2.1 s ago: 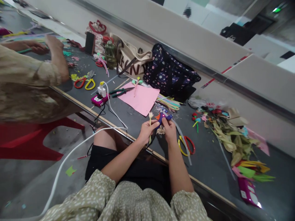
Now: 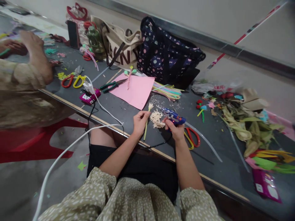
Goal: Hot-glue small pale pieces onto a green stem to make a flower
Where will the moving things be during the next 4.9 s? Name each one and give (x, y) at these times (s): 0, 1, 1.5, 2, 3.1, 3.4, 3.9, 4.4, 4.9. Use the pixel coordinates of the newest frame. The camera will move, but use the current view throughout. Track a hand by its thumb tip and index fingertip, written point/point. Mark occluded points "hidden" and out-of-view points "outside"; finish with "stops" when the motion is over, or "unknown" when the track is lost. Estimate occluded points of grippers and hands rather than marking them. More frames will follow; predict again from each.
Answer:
blue hot glue gun: (175, 117) (167, 118) (167, 119) (167, 118) (167, 118) (167, 118) (166, 119) (166, 119) (180, 114)
right hand: (166, 120)/(165, 121) (161, 122)/(161, 120) (161, 122)/(161, 121) (162, 121)/(161, 121) (161, 122)/(161, 121) (161, 121)/(160, 120) (161, 122)/(160, 120) (160, 122)/(159, 120) (171, 115)/(172, 115)

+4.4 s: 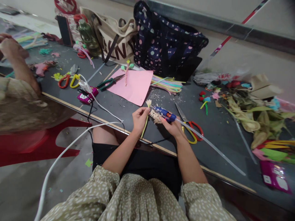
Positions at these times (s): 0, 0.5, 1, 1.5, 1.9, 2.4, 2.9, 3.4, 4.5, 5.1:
blue hot glue gun: (166, 114) (181, 108) (169, 108) (168, 107) (175, 106) (166, 108) (163, 106) (166, 107) (171, 109) (171, 110)
left hand: (149, 108)/(150, 111) (151, 109)/(151, 112) (153, 109)/(152, 111) (153, 110)/(152, 111) (154, 111)/(153, 112) (152, 109)/(150, 110) (152, 109)/(151, 111) (155, 110)/(153, 111) (154, 116)/(155, 117) (155, 116)/(155, 118)
right hand: (160, 118)/(159, 115) (172, 109)/(172, 109) (163, 112)/(164, 111) (164, 112)/(165, 110) (166, 110)/(166, 109) (161, 110)/(163, 110) (160, 110)/(161, 110) (161, 111)/(163, 109) (164, 113)/(166, 112) (164, 113)/(166, 112)

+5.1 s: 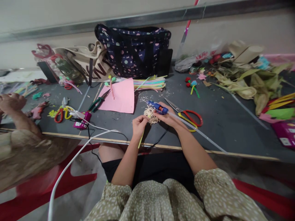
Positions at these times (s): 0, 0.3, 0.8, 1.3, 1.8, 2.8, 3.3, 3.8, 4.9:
blue hot glue gun: (159, 108) (158, 108) (157, 109) (162, 106) (159, 108) (168, 101) (165, 103) (163, 108) (158, 113)
left hand: (148, 119)/(149, 120) (148, 119)/(149, 120) (149, 119)/(149, 120) (149, 116)/(150, 119) (150, 117)/(150, 120) (148, 115)/(148, 116) (146, 116)/(146, 117) (144, 115)/(144, 117) unknown
right hand: (153, 114)/(156, 112) (154, 114)/(156, 111) (154, 114)/(156, 112) (155, 111)/(157, 110) (153, 113)/(157, 111) (159, 106)/(162, 105) (158, 108)/(160, 108) (155, 112)/(157, 112) (152, 119)/(154, 117)

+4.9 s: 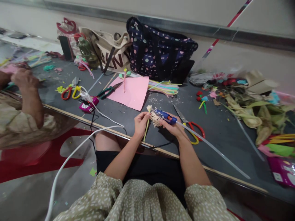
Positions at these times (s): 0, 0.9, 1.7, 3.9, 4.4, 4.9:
blue hot glue gun: (166, 117) (167, 117) (166, 117) hidden (177, 108) (176, 109)

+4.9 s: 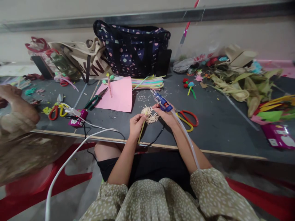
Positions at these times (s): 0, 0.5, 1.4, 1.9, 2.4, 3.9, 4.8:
blue hot glue gun: (163, 103) (162, 102) (159, 105) (159, 105) (160, 105) (166, 103) (158, 112)
left hand: (147, 116)/(147, 116) (147, 117)/(147, 117) (150, 117)/(150, 119) (150, 117)/(150, 119) (149, 117)/(148, 117) (148, 117)/(148, 117) (140, 113)/(141, 114)
right hand: (155, 108)/(156, 106) (154, 108)/(156, 108) (153, 110)/(155, 109) (153, 110)/(155, 109) (153, 111)/(155, 109) (156, 107)/(158, 106) (150, 117)/(153, 117)

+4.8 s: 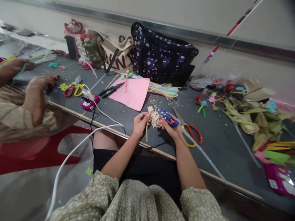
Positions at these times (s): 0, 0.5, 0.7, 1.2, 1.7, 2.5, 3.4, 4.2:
blue hot glue gun: (169, 118) (163, 120) stops
right hand: (160, 120)/(162, 121) (156, 124)/(158, 122) stops

